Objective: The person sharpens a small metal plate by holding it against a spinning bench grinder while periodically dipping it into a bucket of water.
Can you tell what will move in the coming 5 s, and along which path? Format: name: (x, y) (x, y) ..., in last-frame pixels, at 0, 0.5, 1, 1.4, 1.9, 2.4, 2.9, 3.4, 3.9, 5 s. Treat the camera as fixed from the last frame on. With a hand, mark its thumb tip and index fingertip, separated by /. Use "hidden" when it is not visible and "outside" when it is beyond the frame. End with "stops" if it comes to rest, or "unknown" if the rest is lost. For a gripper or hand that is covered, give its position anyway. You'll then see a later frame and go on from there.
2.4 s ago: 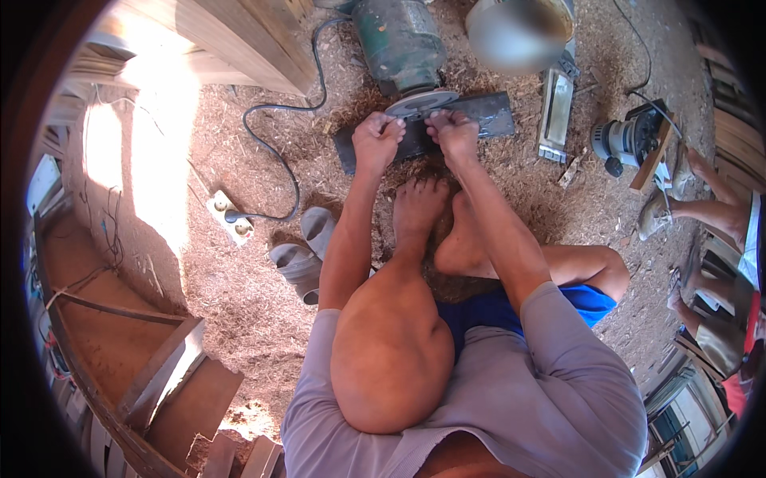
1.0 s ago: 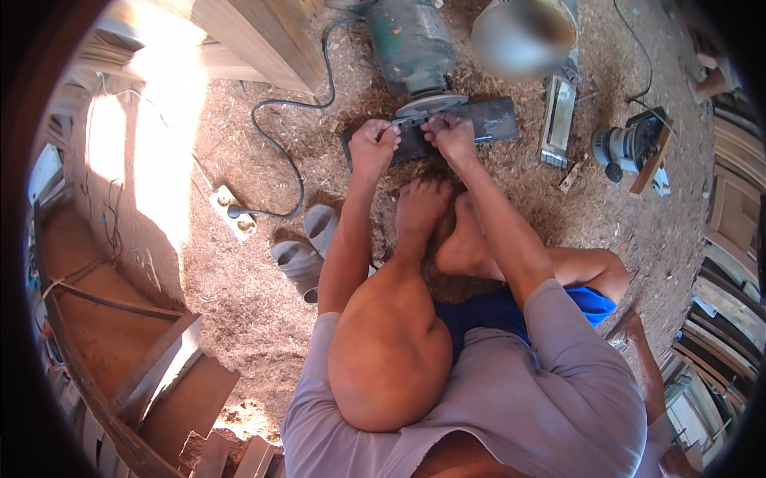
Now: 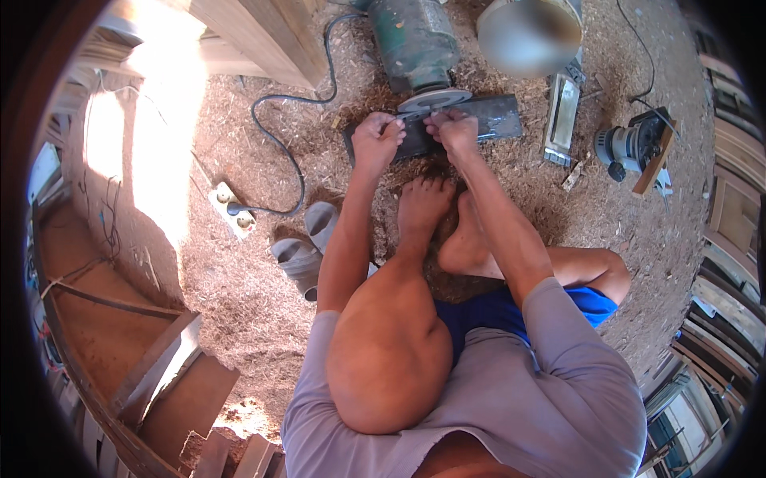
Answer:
small metal blade plate: (415, 115) (413, 141) (475, 151) (467, 172) (470, 172) (453, 177) (467, 166) (484, 180) (474, 163) (448, 153)
left hand: (398, 120)/(397, 121) (401, 137)/(400, 138) (450, 127)/(456, 125) (456, 146)/(460, 141) (452, 149)/(460, 141) (438, 139)/(448, 129) (460, 161)/(467, 129) (484, 254)/(493, 131) (482, 200)/(486, 141) (466, 171)/(454, 128)
right hand: (433, 113)/(430, 116) (457, 148)/(445, 144) (511, 203)/(505, 180) (498, 225)/(495, 198) (502, 215)/(496, 190) (490, 211)/(482, 197) (471, 193)/(473, 186) (494, 202)/(493, 198) (495, 182)/(484, 183) (482, 154)/(463, 159)

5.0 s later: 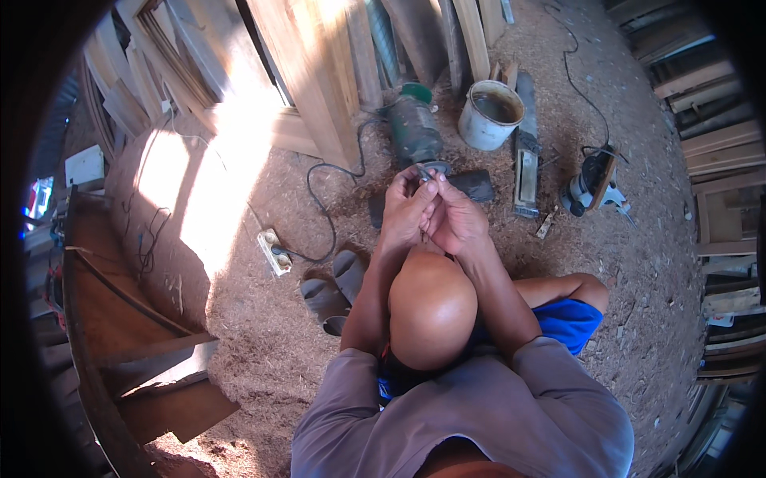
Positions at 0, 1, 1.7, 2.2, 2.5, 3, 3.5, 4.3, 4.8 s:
small metal blade plate: (425, 177) (425, 178) (425, 177) (424, 178) (425, 179) (404, 177) stops
left hand: (433, 180)/(429, 168) (434, 184)/(431, 172) (435, 186)/(431, 172) (433, 184)/(429, 174) (433, 184)/(428, 174) (406, 181)/(408, 173) (399, 180)/(403, 174) stops
right hand: (442, 174)/(433, 179) (444, 177)/(432, 177) (443, 181)/(435, 183) (442, 179)/(431, 181) (443, 181)/(431, 179) (448, 194)/(439, 198) (506, 223)/(492, 216) (513, 452)/(495, 431) (560, 378)/(557, 361)

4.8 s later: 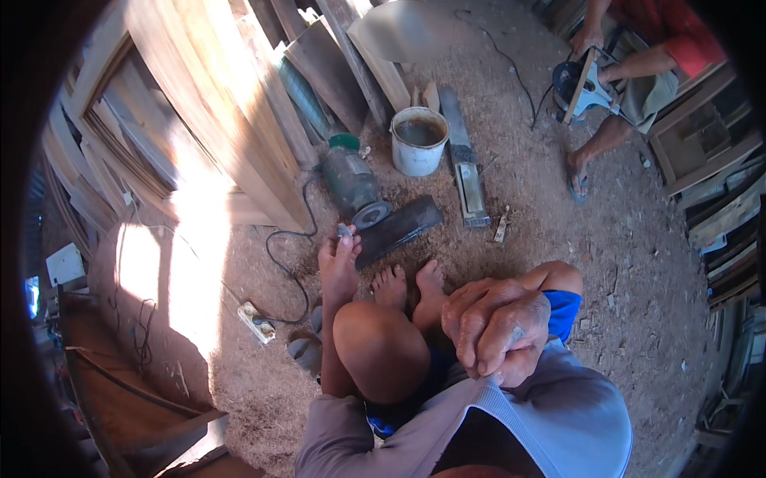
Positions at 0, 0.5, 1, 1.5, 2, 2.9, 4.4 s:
small metal blade plate: (343, 232) (336, 237) (344, 238) (373, 237) (384, 245) (373, 265) (373, 258)
left hand: (346, 237)/(347, 229) (336, 236)/(342, 230) (353, 244)/(345, 230) (381, 250)/(373, 227) (378, 260)/(383, 227) (349, 253)/(367, 244) (347, 242)/(350, 233)
right hand: (495, 383)/(492, 368) (502, 425)/(478, 420) (430, 340)/(429, 336) (384, 236)/(384, 243) (393, 247)/(390, 248) (385, 264)/(382, 265) (382, 260)/(380, 260)

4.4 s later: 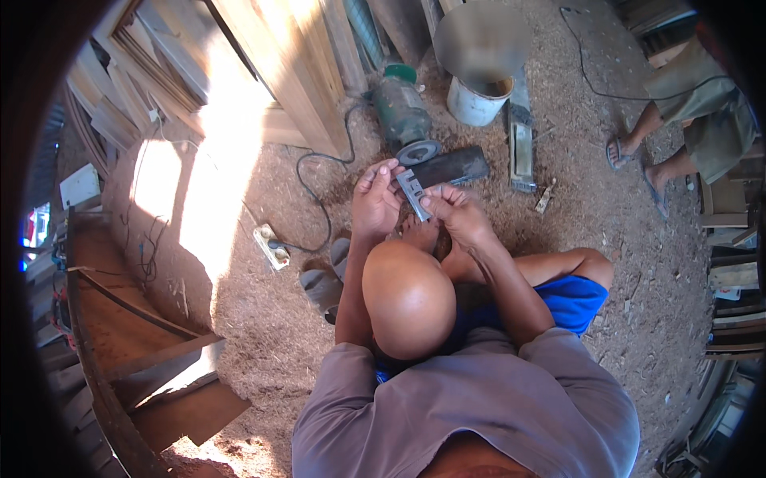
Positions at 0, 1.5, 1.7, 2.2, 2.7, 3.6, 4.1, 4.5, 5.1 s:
small metal blade plate: (414, 195) (355, 150) (364, 147) (414, 179) (420, 191) (409, 178) stops
left hand: (388, 172)/(394, 164) (351, 146)/(356, 144) (360, 146)/(363, 144) (395, 185)/(391, 181) (406, 197)/(403, 197) (395, 183)/(394, 185) stops
right hand: (423, 199)/(421, 199) (370, 155)/(365, 148) (382, 150)/(376, 146) (432, 181)/(429, 184) (433, 188)/(436, 186) (422, 177)/(423, 177) stops

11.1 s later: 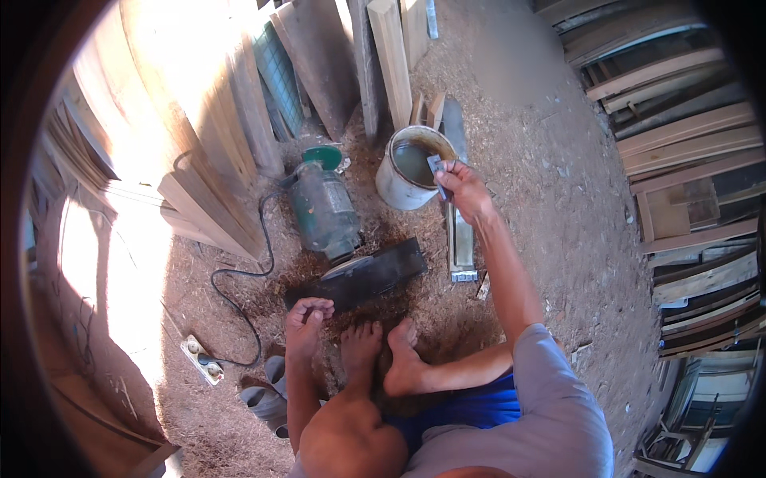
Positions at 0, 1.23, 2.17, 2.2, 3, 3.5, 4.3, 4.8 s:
small metal blade plate: (439, 177) (409, 163) (346, 309) (342, 313) (322, 318) (324, 320) (316, 329) (314, 339)
left hand: (320, 311)/(322, 304) (290, 331)/(296, 322) (349, 340)/(342, 302) (347, 340)/(342, 303) (330, 326)/(324, 311) (331, 327)/(326, 311) (294, 338)/(309, 311) (292, 334)/(307, 318)
right hand: (434, 175)/(434, 173) (402, 157)/(403, 156) (352, 300)/(351, 304) (348, 305)/(347, 309) (329, 310)/(320, 313) (330, 310)/(322, 313) (329, 332)/(327, 331) (327, 340)/(324, 340)

